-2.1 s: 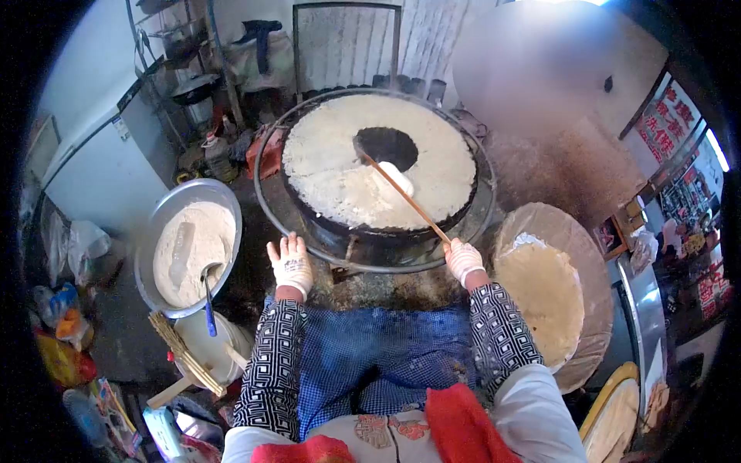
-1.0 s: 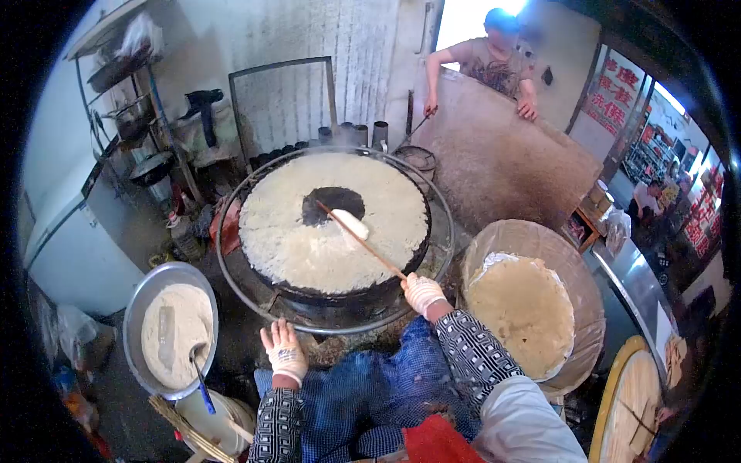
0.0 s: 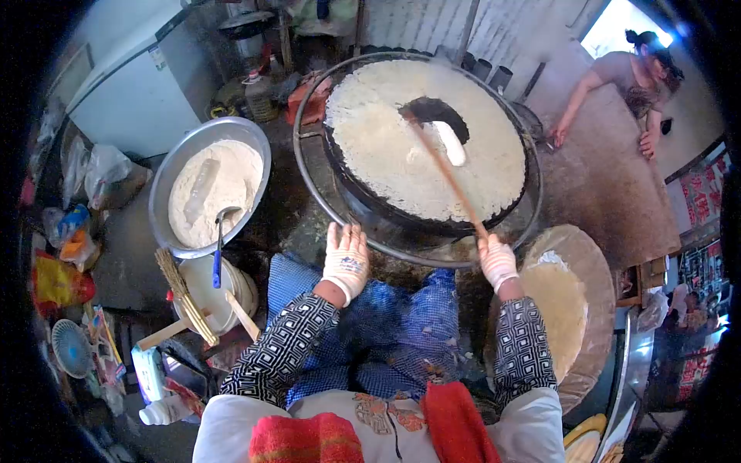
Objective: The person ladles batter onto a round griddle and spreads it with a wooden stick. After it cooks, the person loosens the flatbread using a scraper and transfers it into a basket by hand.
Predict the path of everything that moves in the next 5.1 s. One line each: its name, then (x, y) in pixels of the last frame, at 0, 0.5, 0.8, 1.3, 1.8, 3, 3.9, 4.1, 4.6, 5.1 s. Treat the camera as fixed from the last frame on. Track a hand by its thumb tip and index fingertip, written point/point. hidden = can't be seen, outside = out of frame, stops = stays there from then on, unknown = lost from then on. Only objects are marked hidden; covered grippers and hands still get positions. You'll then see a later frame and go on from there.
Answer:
round rotating griddle with metal ring: (421, 150) (430, 147) (433, 146) (420, 152) (431, 149) (437, 145) (432, 146) (429, 146) (431, 148) (443, 148)
thin wooden spreading stick: (446, 174) (470, 171) (473, 175) (468, 177) (455, 177) (458, 175) (466, 179) (467, 175) (483, 177) (486, 186)
white lump of dough: (449, 144) (459, 138) (460, 139) (452, 140) (455, 136) (466, 138) (458, 138) (459, 137) (473, 137) (476, 142)
left hand: (362, 255)/(359, 231) (328, 221)/(323, 199) (334, 211)/(327, 185) (388, 269)/(387, 245) (352, 247)/(349, 221) (357, 254)/(347, 225) (412, 277)/(407, 258) (394, 278)/(387, 254) (362, 254)/(350, 229) (390, 261)/(386, 238)
right hand: (483, 243)/(491, 245) (493, 235)/(497, 239) (494, 237)/(499, 242) (488, 238)/(495, 242) (488, 240)/(495, 244) (489, 237)/(494, 243) (494, 244)/(500, 246) (494, 242)/(500, 246) (499, 241)/(504, 245) (501, 246)/(506, 251)

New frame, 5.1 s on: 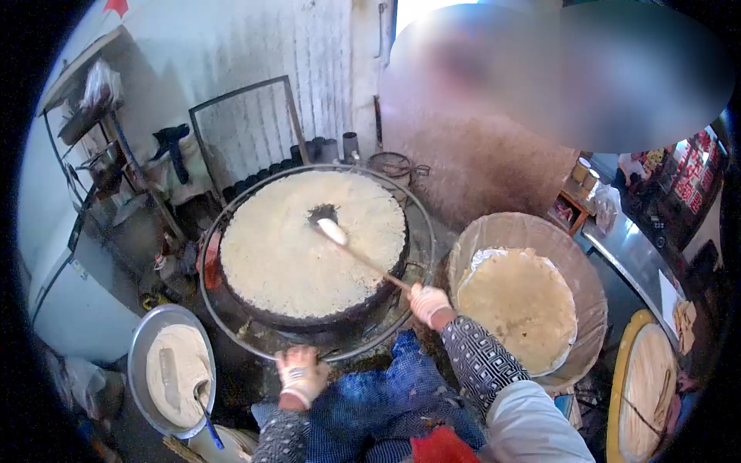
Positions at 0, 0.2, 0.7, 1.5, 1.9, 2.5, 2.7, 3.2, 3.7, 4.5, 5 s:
thin wooden spreading stick: (364, 259) (350, 258) (365, 266) (364, 275) (335, 276) (317, 271) (301, 275) (301, 296) (288, 291) (326, 322) (365, 293)
metal ladle with blue handle: (205, 411) (205, 411) (205, 411) (205, 411) (205, 411) (205, 411) (205, 409) (196, 415) (190, 353) (302, 282) (248, 301)
white lump of dough: (332, 231) (330, 232) (328, 236) (319, 234) (305, 232) (288, 227) (274, 233) (276, 242) (262, 256) (313, 256) (238, 271)
left hand: (323, 366)/(311, 350) (340, 365)/(330, 356) (275, 362)/(274, 358) (231, 335)/(233, 337) (310, 365)/(306, 364) (222, 411)/(206, 398) (220, 430)/(207, 425) (228, 450)/(206, 441) (217, 413)/(201, 397) (321, 333)/(300, 316) (256, 329)/(263, 331)
right hand: (408, 295)/(417, 294) (404, 294)/(413, 294) (425, 295)/(432, 291) (381, 329)/(382, 317) (360, 317)/(360, 307) (335, 310)/(337, 302) (324, 319)/(324, 309) (313, 343)/(315, 331) (309, 337)/(311, 327) (336, 378)/(333, 364) (389, 353)/(387, 340)

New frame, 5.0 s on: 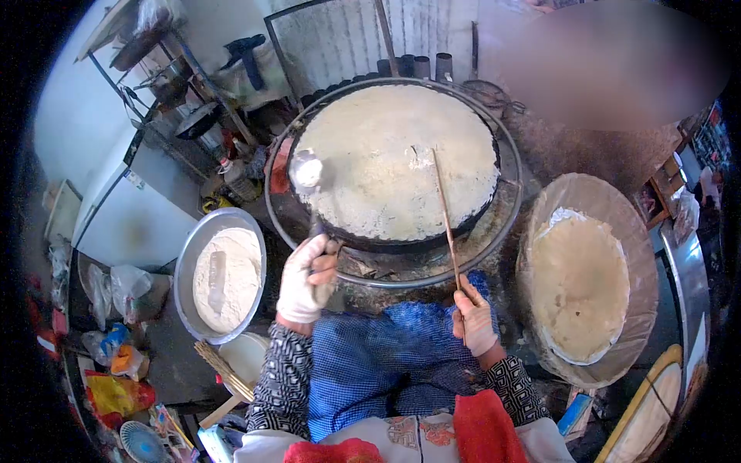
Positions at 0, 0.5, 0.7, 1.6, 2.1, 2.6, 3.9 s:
thin wooden spreading stick: (447, 220) (465, 177) (455, 166) (399, 212) (466, 183) (404, 205) (481, 168)
metal ladle with blue handle: (314, 208) (242, 276) (247, 307) stops
white lump of dough: (308, 172) (237, 250) (245, 291) hidden hidden hidden hidden
left hand: (318, 241)/(325, 245) (246, 302)/(248, 304) (248, 319)/(247, 319) (305, 259)/(307, 247) (357, 289)/(356, 275) (382, 293)/(377, 282) (328, 270)/(328, 264)
right hand: (455, 294)/(457, 278) (498, 231)/(496, 215) (475, 219)/(472, 207) (415, 276)/(412, 258) (461, 246)/(464, 233) (440, 264)/(435, 237) (508, 221)/(503, 203)

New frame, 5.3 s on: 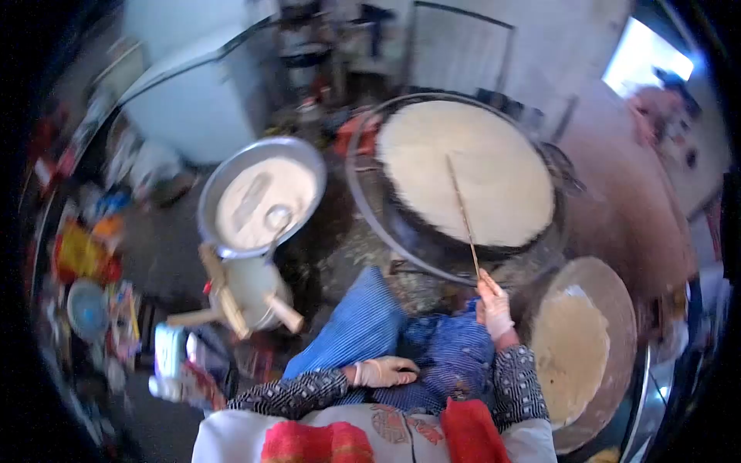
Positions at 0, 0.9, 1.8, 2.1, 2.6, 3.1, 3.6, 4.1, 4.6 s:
long curved flat wooden blade: (284, 313) (279, 297) (472, 218) (459, 253) (509, 235) (586, 240) (540, 237) (502, 265) (506, 242)
left hand: (420, 373)/(424, 367) (400, 337)/(404, 340) (424, 359)/(429, 353) (404, 359)/(406, 354) (411, 359)/(411, 352) (401, 362)/(400, 356) (471, 346)/(489, 330) (510, 318)/(531, 294) (501, 236)/(514, 206)
right hand: (481, 286)/(480, 277) (305, 318)/(312, 329) (476, 376)/(474, 366) (467, 382)/(466, 380) (474, 373)/(475, 377) (516, 383)/(533, 380) (511, 376)/(518, 366) (461, 392)/(469, 385) (509, 300)/(504, 293)

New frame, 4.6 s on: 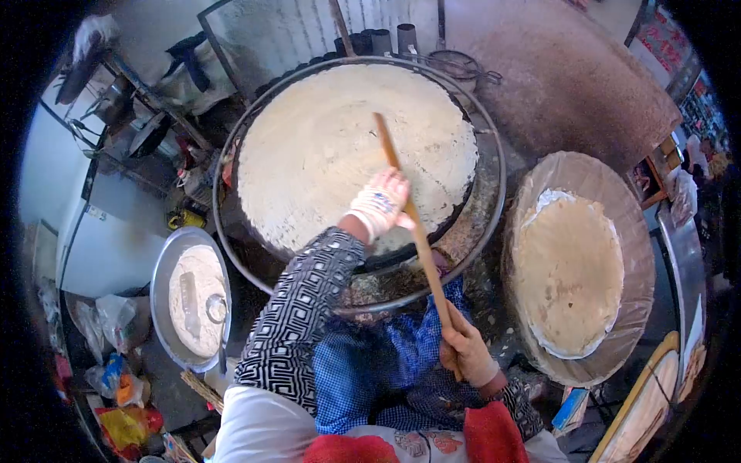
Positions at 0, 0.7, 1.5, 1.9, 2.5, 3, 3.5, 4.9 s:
round rotating griddle with metal ring: (358, 168) (358, 168) (358, 168) (342, 167) (342, 175) (342, 175) (342, 175) (349, 170)
long curved flat wooden blade: (417, 234) (387, 260) (293, 295) (457, 196) (400, 279) (413, 249) (302, 254) (337, 259)
left hand: (408, 229)/(404, 179) (395, 289)/(380, 224) (274, 289)/(252, 257) (291, 304)/(276, 291) (412, 365)/(406, 332) (410, 262)/(408, 210) (297, 252)/(278, 212) (292, 310)/(279, 286)
right hand: (447, 330)/(444, 305) (430, 389)/(445, 360) (368, 367)/(364, 335) (484, 291)/(494, 271) (457, 396)/(469, 371) (430, 365)/(437, 338) (356, 331)/(354, 301) (393, 361)/(399, 334)

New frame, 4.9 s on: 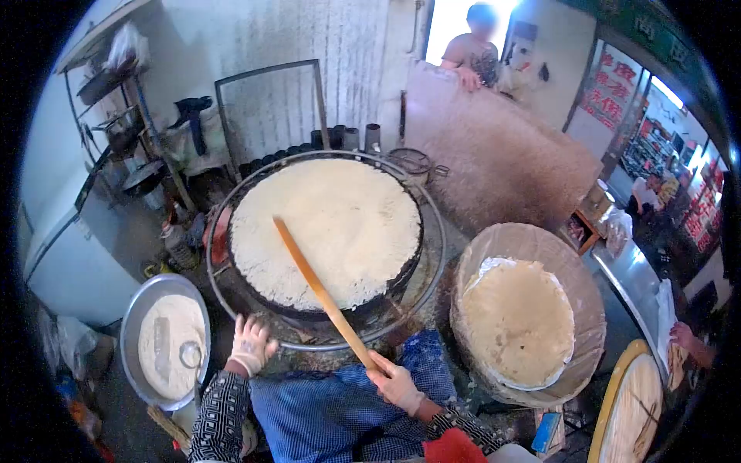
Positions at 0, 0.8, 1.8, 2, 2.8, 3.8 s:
long curved flat wooden blade: (322, 295) (329, 311) (292, 287) (287, 319) (325, 249) (362, 286)
left hand: (275, 346)/(266, 325) (353, 371)/(338, 342) (290, 293)/(276, 259) (289, 327)/(265, 290) (327, 249)/(314, 225) (362, 287)/(350, 254)
right hand: (368, 375)/(370, 357) (395, 401)/(395, 380) (339, 349)/(336, 335) (350, 381)/(346, 362) (361, 299)/(356, 291) (400, 347)/(393, 340)

